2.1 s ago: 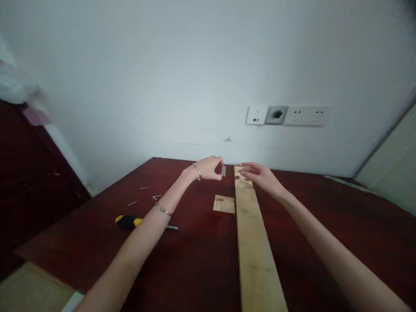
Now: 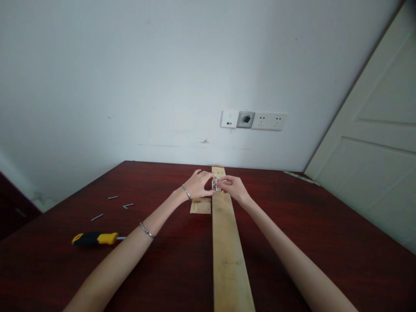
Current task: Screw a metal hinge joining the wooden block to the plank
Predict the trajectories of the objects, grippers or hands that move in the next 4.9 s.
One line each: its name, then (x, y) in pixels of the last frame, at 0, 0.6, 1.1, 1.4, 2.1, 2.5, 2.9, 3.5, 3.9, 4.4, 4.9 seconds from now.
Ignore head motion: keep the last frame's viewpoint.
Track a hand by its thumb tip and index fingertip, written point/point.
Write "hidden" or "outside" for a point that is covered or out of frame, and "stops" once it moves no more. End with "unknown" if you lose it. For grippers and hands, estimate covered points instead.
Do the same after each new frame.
left hand: (213, 192)/(215, 180) (216, 190)/(220, 177) (217, 192)/(220, 179) (216, 191)/(220, 179) (218, 191)/(222, 178) (218, 191)/(221, 177) (216, 185)/(217, 171) (218, 176)/(218, 176) (216, 177)/(217, 178) (215, 178)/(215, 178) (215, 179)/(213, 180)
right hand: (215, 185)/(218, 183) (217, 183)/(216, 182) (214, 184)/(216, 183) (214, 184)/(216, 183) (215, 184)/(215, 183) (219, 182)/(217, 182) (220, 178)/(221, 179) (217, 177)/(216, 178) (214, 179)/(213, 177) (229, 167)/(226, 172) (224, 171)/(223, 173)

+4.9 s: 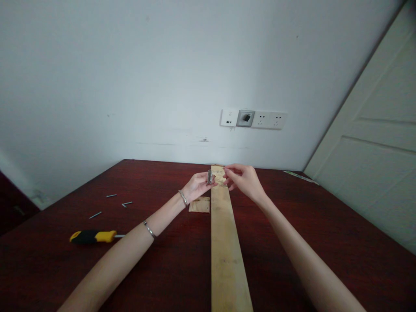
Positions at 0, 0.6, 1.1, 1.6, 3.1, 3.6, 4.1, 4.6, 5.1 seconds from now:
small metal hinge: (211, 177) (212, 175) (216, 176) (217, 176) (213, 203) stops
left hand: (213, 177)/(212, 178) (212, 174)/(213, 174) (215, 175)/(217, 176) (219, 189)/(224, 167) (210, 212)/(214, 199) (209, 213)/(213, 201) (209, 213)/(213, 202) stops
right hand: (223, 170)/(222, 171) (218, 175)/(218, 173) (217, 180)/(215, 180) (217, 178)/(217, 177) (216, 207)/(213, 195) (216, 210)/(213, 203) stops

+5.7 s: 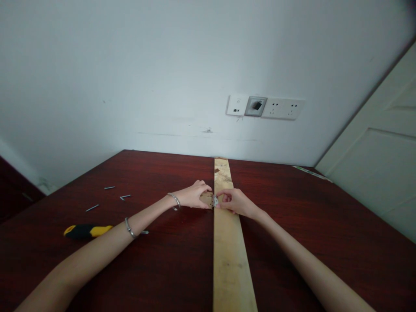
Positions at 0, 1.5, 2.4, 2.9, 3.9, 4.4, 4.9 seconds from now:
left hand: (208, 210)/(212, 193) (202, 213)/(211, 194) (206, 211)/(212, 187) (209, 193)/(215, 176) (210, 210)/(216, 185) stops
right hand: (217, 206)/(216, 199) (219, 206)/(216, 200) (220, 200)/(217, 195) (225, 193)/(221, 189) (219, 205)/(215, 193) stops

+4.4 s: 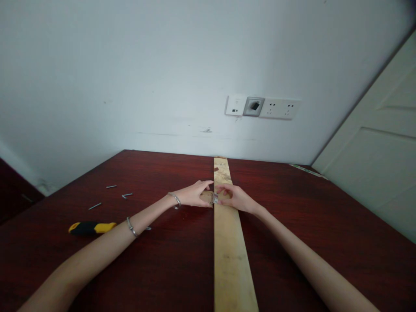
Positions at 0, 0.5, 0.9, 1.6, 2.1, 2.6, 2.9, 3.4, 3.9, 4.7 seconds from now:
silver screw: (95, 205) (95, 205) (95, 205) (95, 205) (95, 205) (95, 208) (97, 205) (167, 176) (217, 182) (215, 188)
left hand: (210, 207)/(215, 183) (208, 205)/(214, 182) (207, 204)/(213, 180) (180, 166)/(185, 165) (107, 184)/(111, 184) (93, 208)/(91, 209) (93, 207)/(92, 209) (165, 179)/(165, 181) (216, 186)/(215, 187) (215, 189)/(216, 190)
right hand: (219, 203)/(214, 189) (218, 202)/(215, 188) (221, 198)/(217, 187) (228, 182)/(224, 180) (221, 188)/(217, 187) (221, 191)/(216, 190) (222, 189)/(218, 189) (222, 187)/(218, 186) (222, 183)/(218, 182) (217, 189)/(216, 188)

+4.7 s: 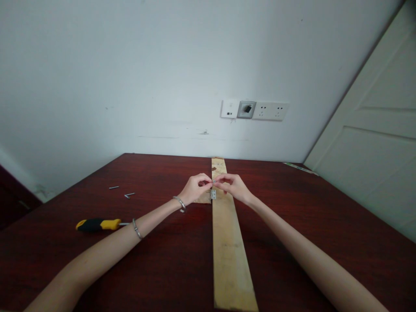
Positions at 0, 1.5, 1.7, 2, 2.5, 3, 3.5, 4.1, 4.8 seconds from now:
silver screw: (114, 187) (114, 187) (114, 187) (114, 187) (114, 187) (114, 187) (114, 188) (131, 180) (154, 170)
left hand: (213, 184)/(213, 185) (207, 182)/(208, 180) (207, 182)/(208, 180) (207, 182)/(208, 181) (207, 182)/(208, 180) (173, 165)/(175, 163) (111, 190)/(112, 188) (115, 188)/(115, 189) (157, 168)/(157, 169)
right hand: (214, 184)/(213, 183) (214, 187)/(215, 186) (214, 187)/(215, 186) (214, 189)/(215, 188) (218, 184)/(217, 185) (222, 185)/(219, 185) stops

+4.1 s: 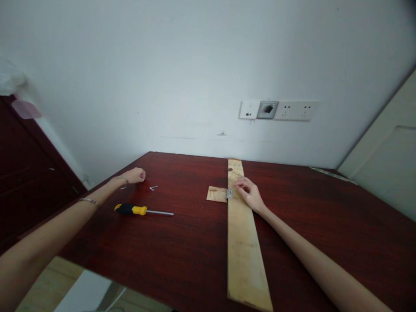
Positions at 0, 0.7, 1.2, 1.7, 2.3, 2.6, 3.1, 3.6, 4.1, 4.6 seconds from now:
silver screw: (155, 175) (175, 167) (223, 176) (227, 178) (230, 181) (234, 185) (231, 192) (231, 194) hidden hidden
left hand: (142, 181)/(142, 181) (177, 164)/(177, 166) (225, 173)/(222, 175) (226, 172)/(225, 174) (228, 178)/(230, 180) (220, 175)/(224, 177) (215, 173)/(218, 174) (214, 173)/(217, 174) (210, 167)/(214, 168) (164, 171)/(165, 169)
right hand: (237, 187)/(234, 187) (240, 187)/(235, 187) (239, 187)/(235, 185) (233, 180)/(228, 175) (233, 181)/(230, 180) (234, 184)/(235, 185) (231, 194)/(230, 194) (230, 197)/(229, 196) (238, 185)/(237, 189) (243, 184)/(240, 186)

